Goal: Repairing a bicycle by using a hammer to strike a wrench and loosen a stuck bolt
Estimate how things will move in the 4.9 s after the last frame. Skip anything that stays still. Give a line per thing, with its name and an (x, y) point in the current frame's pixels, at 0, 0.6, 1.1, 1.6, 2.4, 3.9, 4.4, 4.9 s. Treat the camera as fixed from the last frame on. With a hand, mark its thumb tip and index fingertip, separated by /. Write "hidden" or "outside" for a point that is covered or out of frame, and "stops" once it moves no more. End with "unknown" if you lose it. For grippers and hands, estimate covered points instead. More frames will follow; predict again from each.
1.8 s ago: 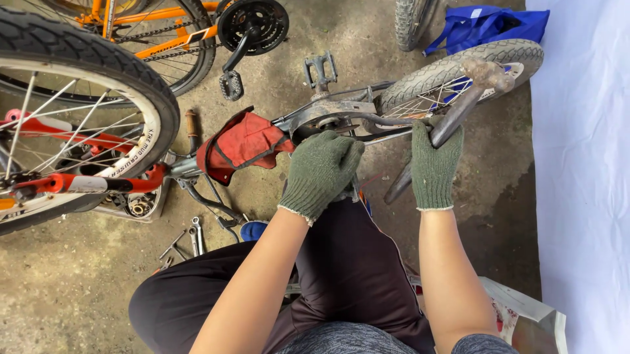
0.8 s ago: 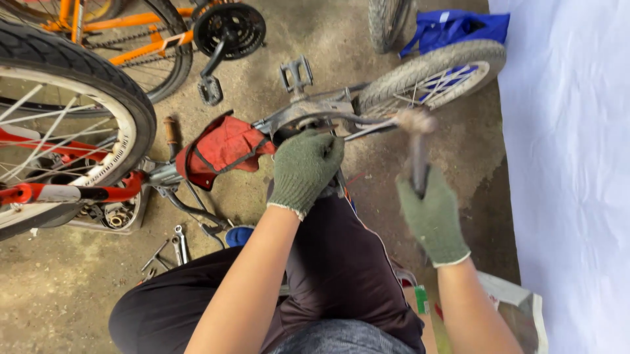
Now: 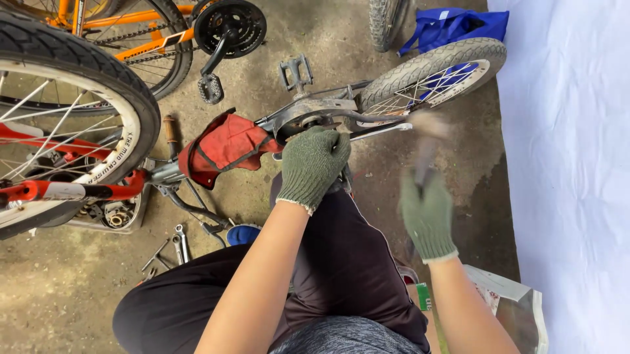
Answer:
ball-peen hammer with metal handle: (423, 167) (424, 162) (438, 162) (402, 178) (395, 158) (384, 93) (400, 119) (455, 115)
silver combination wrench: (372, 133) (375, 134) (379, 133) (372, 112) (369, 95) (324, 134) (322, 149) (391, 117)
grey bicycle pedal with crank arm: (343, 180) (343, 180) (343, 180) (343, 180) (343, 180) (308, 179) (303, 179) (301, 182)
left hand: (351, 132)/(330, 156) (354, 130)/(338, 150) (357, 131)/(345, 149) (358, 133)/(342, 149) (341, 133)/(342, 132) (313, 173)/(296, 145) (322, 169)/(288, 146) (321, 192)/(294, 151)
right hand: (412, 173)/(417, 184) (410, 153)/(413, 175) (421, 162)/(424, 170) (393, 184)/(397, 187) (371, 166)/(391, 161) (335, 114)/(363, 103) (339, 134)/(366, 119) (425, 92)/(449, 77)

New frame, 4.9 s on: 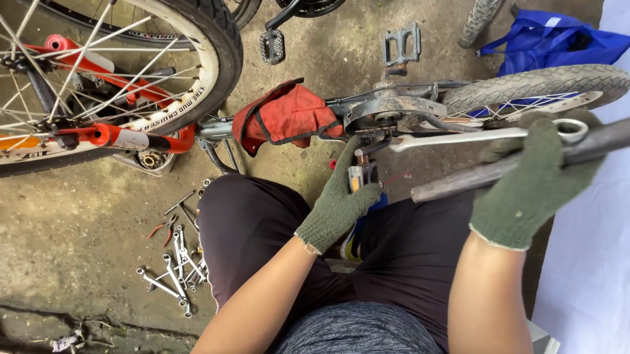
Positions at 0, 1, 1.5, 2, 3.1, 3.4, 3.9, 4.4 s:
ball-peen hammer with metal handle: (571, 153) (438, 109) (456, 117) (422, 145) (357, 164) (391, 155) (407, 161) (404, 165)
silver combination wrench: (487, 136) (406, 140) (401, 140) (366, 131) (306, 150) (320, 137) (349, 127) (347, 145)
grey bicycle pedal with crank arm: (362, 177) (359, 188) (359, 188) (359, 188) (344, 171) (353, 167) (362, 165) (362, 165)
left hand: (374, 192)/(354, 141) (390, 157)/(398, 141) (396, 152)/(398, 141) (372, 149)/(381, 142) (319, 149)/(305, 118) (340, 130)/(332, 116) (361, 123)/(369, 108) (349, 127)/(340, 113)
right hand: (541, 119)/(579, 110) (416, 158)/(408, 137) (424, 144)/(430, 122) (391, 165)/(403, 149) (336, 186)/(355, 175) (361, 171)/(378, 162) (382, 168)/(394, 161) (381, 170)/(389, 168)

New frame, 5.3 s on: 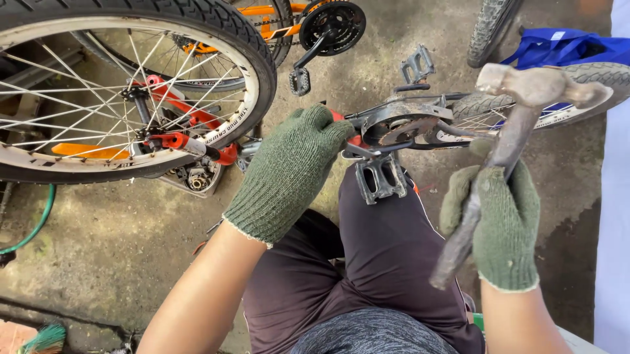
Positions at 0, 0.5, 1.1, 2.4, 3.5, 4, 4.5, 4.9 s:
ball-peen hammer with metal handle: (504, 155) (458, 157) (439, 161) (442, 161) (424, 165) (392, 177) (440, 160) (398, 173)
silver combination wrench: (352, 148) (344, 148) (336, 142) (346, 142) (340, 143) stops
left hand: (331, 147)/(347, 130) (327, 147)/(341, 132) (318, 137)/(324, 130) (343, 121)/(328, 127) (332, 112)/(319, 123) (334, 116)/(318, 126) (332, 120)/(322, 119) (322, 115)/(311, 90)
right hand: (485, 176)/(468, 158) (431, 174)/(423, 148) (415, 175)/(417, 172) (423, 170)/(411, 182) (395, 175)/(395, 175) (379, 183)/(380, 184) (396, 180)/(393, 161) (397, 183)/(386, 170)

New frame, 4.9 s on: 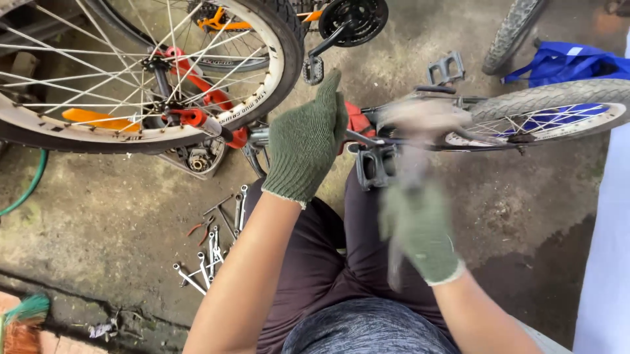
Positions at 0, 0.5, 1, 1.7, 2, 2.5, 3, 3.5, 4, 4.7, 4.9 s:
ball-peen hammer with metal handle: (413, 172) (407, 174) (422, 155) (432, 139) (424, 140) (418, 144) (527, 148) (475, 147) (475, 170) (393, 187) (451, 159)
silver combination wrench: (352, 135) (345, 136) (359, 139) (366, 136) (369, 135) (373, 133) (370, 144) (371, 147) (360, 144) (348, 141) (355, 139)
grey bicycle pedal with crank arm: (375, 167) (375, 167) (377, 169) (393, 170) (390, 173) (391, 165) (391, 176) stops
left hand: (342, 106)/(333, 81) (328, 99)/(323, 85) (349, 103)/(347, 78) (387, 110)/(377, 115) (385, 107)/(371, 108) (371, 101)/(376, 52) (365, 119)/(373, 76) (359, 122)/(364, 73) (345, 126)/(343, 76) (334, 120)/(335, 76) (357, 136)/(344, 96)
right hand: (412, 182)/(401, 169) (394, 183)/(398, 174) (392, 157)/(416, 148) (410, 164)/(430, 151) (409, 157)/(424, 153) (405, 158)/(420, 148) (460, 163)/(484, 142) (443, 190)/(454, 163) (431, 216)/(442, 193) (381, 225)/(388, 204) (420, 194)/(432, 177)

